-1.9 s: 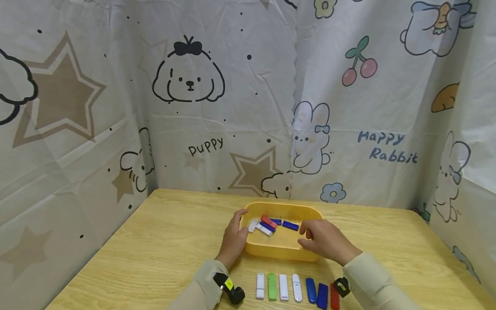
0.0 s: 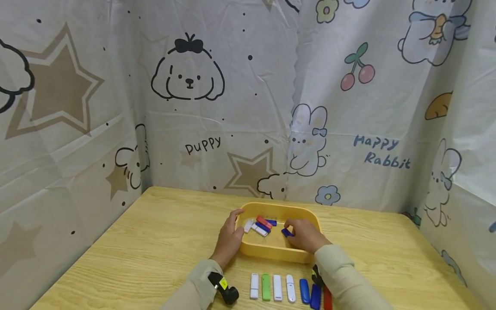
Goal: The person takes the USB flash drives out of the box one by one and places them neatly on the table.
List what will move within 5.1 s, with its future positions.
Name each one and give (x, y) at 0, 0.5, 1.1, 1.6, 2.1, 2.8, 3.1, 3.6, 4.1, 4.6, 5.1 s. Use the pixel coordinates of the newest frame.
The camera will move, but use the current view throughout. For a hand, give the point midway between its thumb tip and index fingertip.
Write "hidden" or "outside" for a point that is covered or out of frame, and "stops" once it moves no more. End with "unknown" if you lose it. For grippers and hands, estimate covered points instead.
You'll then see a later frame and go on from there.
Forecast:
dark blue USB flash drive: (287, 232) (286, 234) (285, 234) (286, 230) (288, 221) (303, 266) (309, 294) outside stops
right hand: (279, 232) (277, 235) (277, 235) (278, 231) (280, 223) (294, 265) (297, 290) outside stops

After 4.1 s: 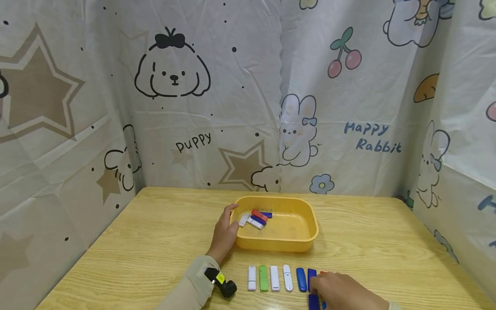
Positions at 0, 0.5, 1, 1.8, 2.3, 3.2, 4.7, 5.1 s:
right hand: (303, 305) (303, 306) (302, 307) (302, 308) (304, 306) (278, 249) (253, 218) (256, 220)

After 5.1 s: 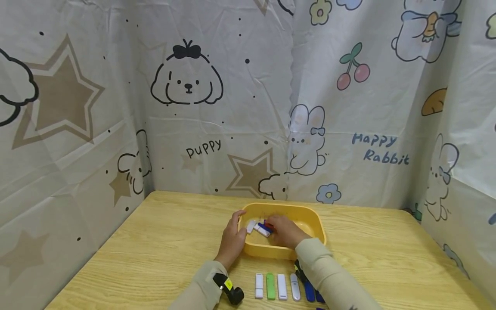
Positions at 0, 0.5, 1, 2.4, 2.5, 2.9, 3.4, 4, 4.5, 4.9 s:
red USB flash drive: (268, 225) (270, 228) (271, 229) (271, 220) (272, 219) (279, 220) (297, 227) (308, 273) (311, 303) outside
right hand: (263, 227) (261, 230) (263, 231) (261, 219) (261, 218) (269, 219) (284, 225) (291, 270) (293, 303) (292, 309)

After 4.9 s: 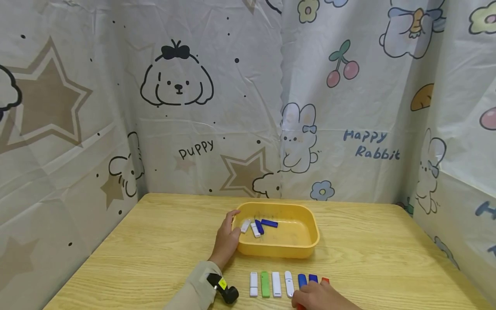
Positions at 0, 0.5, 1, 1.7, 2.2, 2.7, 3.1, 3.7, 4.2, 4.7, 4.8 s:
right hand: (287, 307) (287, 308) (292, 308) (290, 308) (289, 307) (288, 305) (285, 291) (271, 244) (264, 225) stops

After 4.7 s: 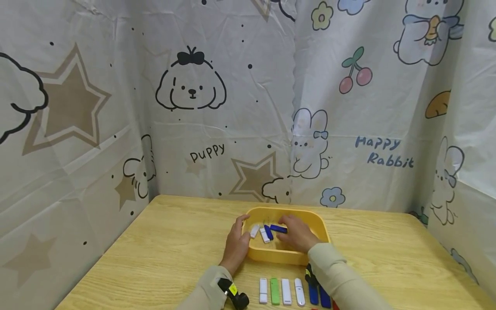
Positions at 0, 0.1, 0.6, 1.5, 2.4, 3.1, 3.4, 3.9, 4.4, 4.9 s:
dark blue USB flash drive: (279, 229) (279, 230) (279, 230) (281, 233) (285, 234) (298, 273) (299, 291) (303, 307) outside outside
right hand: (271, 227) (271, 227) (271, 231) (276, 230) (275, 232) (286, 270) (287, 288) (288, 305) outside outside

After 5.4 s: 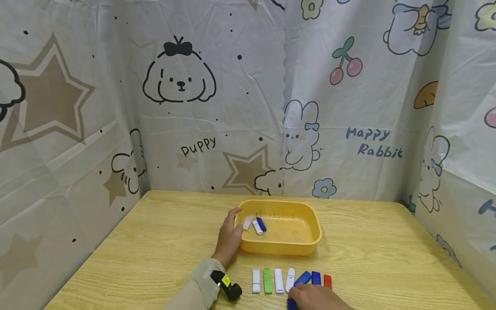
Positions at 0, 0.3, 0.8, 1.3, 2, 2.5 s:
right hand: (280, 307) (280, 307) (278, 302) (270, 270) (261, 225) (258, 221)

